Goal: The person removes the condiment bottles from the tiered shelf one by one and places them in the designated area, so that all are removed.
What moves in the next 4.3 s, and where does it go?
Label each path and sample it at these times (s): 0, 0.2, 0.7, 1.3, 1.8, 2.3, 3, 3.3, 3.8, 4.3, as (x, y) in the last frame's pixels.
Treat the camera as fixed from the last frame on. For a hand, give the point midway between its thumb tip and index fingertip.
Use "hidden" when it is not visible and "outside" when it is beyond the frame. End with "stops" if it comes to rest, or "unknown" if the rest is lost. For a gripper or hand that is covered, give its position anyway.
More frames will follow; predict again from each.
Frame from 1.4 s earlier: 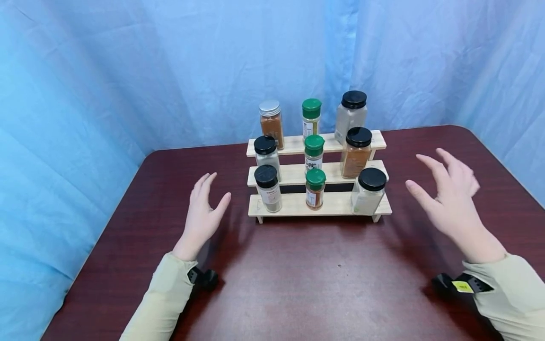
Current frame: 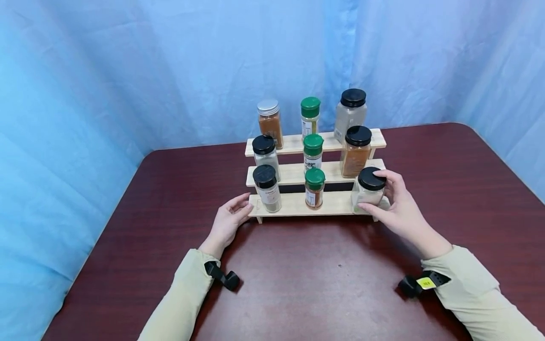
square black-lidded jar of white powder: (369, 190) (368, 191) (368, 190) (391, 183) (418, 170) (410, 163) (399, 159) (398, 158) stops
right hand: (373, 189) (374, 188) (374, 189) (400, 181) (426, 165) (416, 159) (404, 155) stops

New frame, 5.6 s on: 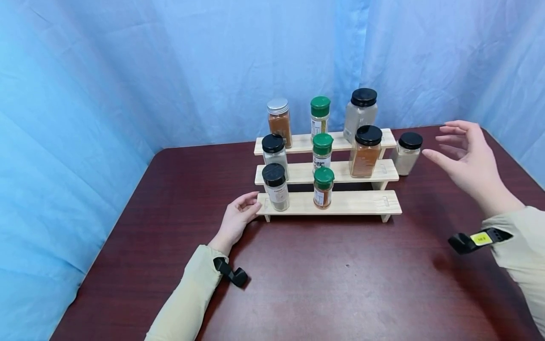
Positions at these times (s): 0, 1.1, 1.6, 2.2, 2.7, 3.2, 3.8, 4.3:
green-capped bottle of red spice: (323, 189) (323, 189) (323, 189) (323, 188) (323, 189) (324, 193) (330, 203) (361, 197)
right hand: (436, 138) (363, 182) (333, 188) (329, 192) (329, 190) (330, 190) (337, 195) (366, 190)

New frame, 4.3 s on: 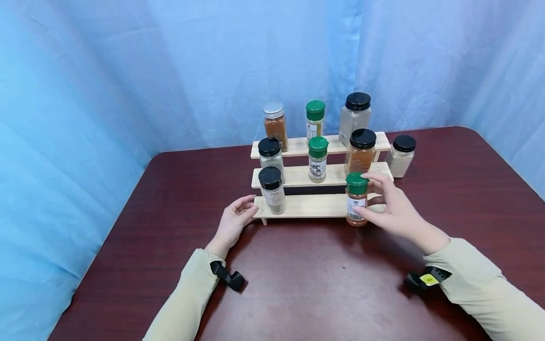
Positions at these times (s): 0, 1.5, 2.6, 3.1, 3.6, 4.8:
green-capped bottle of red spice: (357, 199) (435, 177) (433, 160) stops
right hand: (361, 192) (445, 166) (439, 147) (439, 149) (437, 151) (448, 150)

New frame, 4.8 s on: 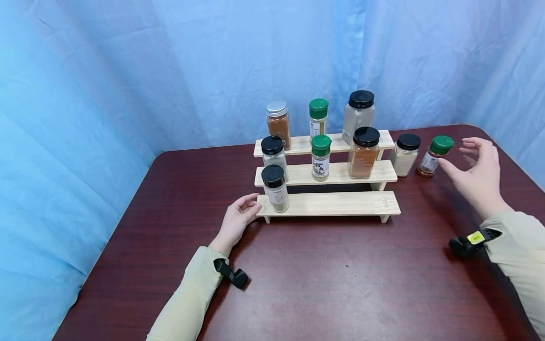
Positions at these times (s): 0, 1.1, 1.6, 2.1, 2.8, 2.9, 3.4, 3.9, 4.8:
right hand: (453, 149) (415, 161) (332, 183) (285, 183) (276, 188) (277, 188) (278, 189) (278, 188) (281, 199)

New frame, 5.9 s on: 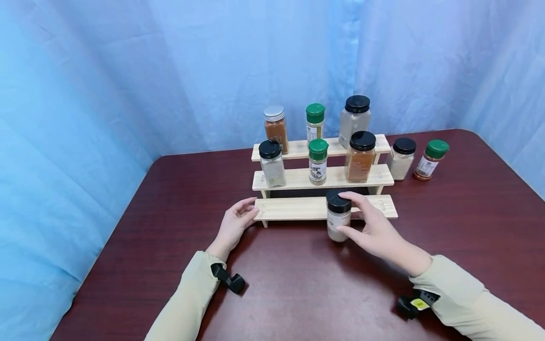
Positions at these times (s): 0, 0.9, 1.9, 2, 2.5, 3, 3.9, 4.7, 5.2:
round black-capped labeled bottle of beige powder: (339, 215) (432, 203) (479, 161) (477, 158) (469, 158) stops
right hand: (342, 210) (437, 196) (487, 153) (487, 151) (479, 151) (478, 149) (485, 140) (464, 157) (437, 170)

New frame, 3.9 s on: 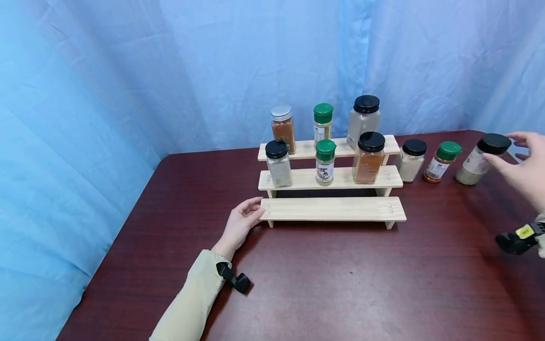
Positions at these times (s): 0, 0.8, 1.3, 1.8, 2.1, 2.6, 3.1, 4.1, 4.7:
right hand: (500, 142) (477, 160) (448, 172) (429, 172) (411, 166) (390, 153) (378, 149) (372, 153) (373, 155)

